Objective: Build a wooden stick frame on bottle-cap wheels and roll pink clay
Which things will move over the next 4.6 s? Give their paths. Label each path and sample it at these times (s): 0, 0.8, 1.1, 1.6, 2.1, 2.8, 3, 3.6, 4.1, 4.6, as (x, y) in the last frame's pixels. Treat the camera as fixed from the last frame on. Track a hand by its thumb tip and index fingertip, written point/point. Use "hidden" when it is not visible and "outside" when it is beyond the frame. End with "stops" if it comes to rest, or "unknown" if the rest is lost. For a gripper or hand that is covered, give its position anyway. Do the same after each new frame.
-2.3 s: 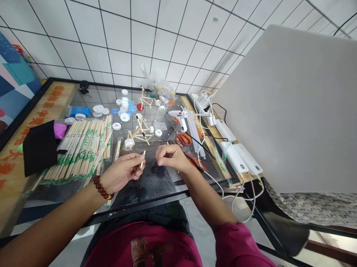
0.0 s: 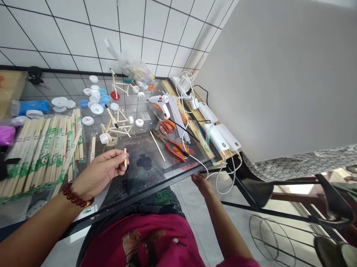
left hand: (133, 157)/(128, 159) (128, 156)/(129, 157) (131, 159)/(130, 164) (127, 154)/(131, 164) (128, 153)/(128, 155) (126, 155)/(126, 153) (125, 156)/(126, 154) stops
right hand: (184, 174)/(187, 179) (131, 150)/(132, 155) (125, 150)/(127, 156) (128, 155)/(127, 152) (125, 151)/(126, 151) (128, 152)/(123, 151) (130, 154)/(124, 153) (131, 155)/(125, 156) stops

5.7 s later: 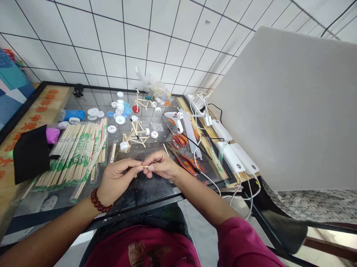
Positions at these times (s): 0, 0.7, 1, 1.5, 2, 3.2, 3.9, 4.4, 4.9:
short wooden stick: (145, 167) (145, 166) (145, 166) (146, 168) (146, 168) (146, 178) (146, 173) (145, 176) (143, 177)
left hand: (140, 167)/(144, 166) (139, 167)/(143, 166) (140, 166)/(144, 166) (141, 167)/(144, 167) (142, 167)/(145, 168) (141, 168)/(145, 174) (140, 164)/(145, 167) (140, 165)/(144, 168) (141, 165)/(141, 174)
right hand: (149, 170)/(142, 166) (148, 169)/(141, 165) (150, 169)/(142, 165) (151, 169)/(142, 166) (150, 169)/(142, 168) (155, 183)/(146, 176) (150, 161)/(141, 167) (148, 166)/(142, 169) (146, 171)/(144, 170)

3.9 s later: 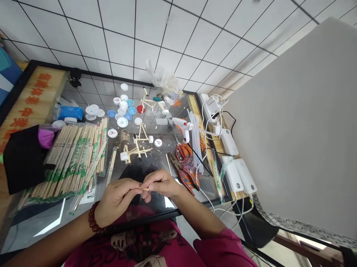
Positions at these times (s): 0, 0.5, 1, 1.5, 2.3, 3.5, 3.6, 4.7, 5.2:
short wooden stick: (144, 190) (143, 192) (141, 191) (139, 191) (138, 197) (141, 212) stops
left hand: (139, 187)/(144, 193) (140, 188)/(143, 192) (140, 189)/(139, 195) (139, 187)/(142, 190) (143, 197)/(140, 210) (146, 197)/(148, 195) (147, 196)/(148, 195) (147, 171)/(141, 164) (152, 166)/(147, 164)
right hand: (151, 189)/(141, 189) (148, 194)/(141, 191) (145, 199)/(143, 191) (145, 199)/(140, 191) (148, 203)/(142, 197) (149, 153)/(146, 152) (149, 153)/(146, 153) (146, 162)/(142, 158) (146, 162)/(141, 161)

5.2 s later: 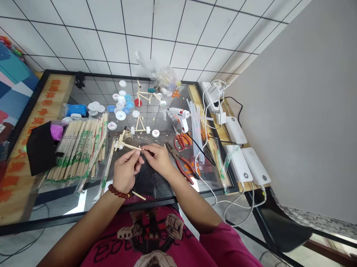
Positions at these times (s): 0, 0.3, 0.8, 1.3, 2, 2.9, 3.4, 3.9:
wooden stick frame with one white cap wheel: (127, 145) (126, 144) (126, 146) (127, 144) (116, 144) (139, 152) (144, 153) (144, 154)
left hand: (144, 150)/(142, 151) (143, 152)/(142, 150) (134, 171)/(142, 165) (108, 148)/(117, 141) (63, 139)/(62, 135) (131, 162)/(132, 148) (136, 158)/(141, 154) (136, 159)/(139, 155)
right hand: (143, 151)/(138, 150) (142, 151)/(138, 151) (141, 152)/(139, 152) (138, 147)/(137, 148) (133, 140)/(131, 141) (142, 137)/(142, 137) (146, 139)/(143, 135) (156, 154)/(151, 152)

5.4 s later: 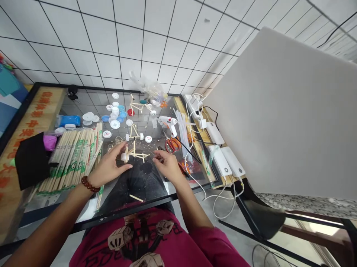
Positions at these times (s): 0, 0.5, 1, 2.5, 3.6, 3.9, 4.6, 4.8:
wooden stick frame with one white cap wheel: (133, 154) (133, 153) (128, 157) (121, 148) stops
left hand: (132, 164)/(127, 141) (131, 162)/(126, 141) (137, 170)/(136, 166) (120, 166)/(122, 163) (122, 164)/(123, 162) (121, 163)/(123, 163) (123, 163)/(125, 155) (117, 157)/(117, 154)
right hand: (155, 159)/(150, 154) (147, 156)/(144, 154) (142, 163)/(139, 163) (114, 156)/(119, 158) (116, 157)/(121, 159) (115, 158)/(120, 159) (124, 161)/(124, 159) (127, 165)/(126, 162)

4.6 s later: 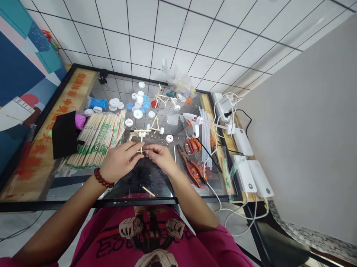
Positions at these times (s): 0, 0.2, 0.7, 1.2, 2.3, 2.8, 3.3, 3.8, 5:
wooden stick frame with one white cap wheel: (142, 139) (141, 139) (143, 135) (145, 133) (146, 134) (147, 134) (148, 131) (140, 132) (146, 136)
left hand: (142, 154)/(144, 146) (137, 147)/(136, 143) (153, 143)/(147, 145) (156, 144)/(152, 145) (154, 147)/(152, 146) (143, 151)/(142, 145) (151, 146)/(148, 142) (149, 143)/(147, 143) (151, 148)/(147, 151)
right hand: (143, 152)/(142, 150) (144, 157)/(143, 153) (145, 152)/(144, 152) (151, 148)/(149, 149) (152, 150)/(149, 150) (149, 150)/(148, 148) (152, 145)/(152, 147) (185, 136)/(186, 136) unknown

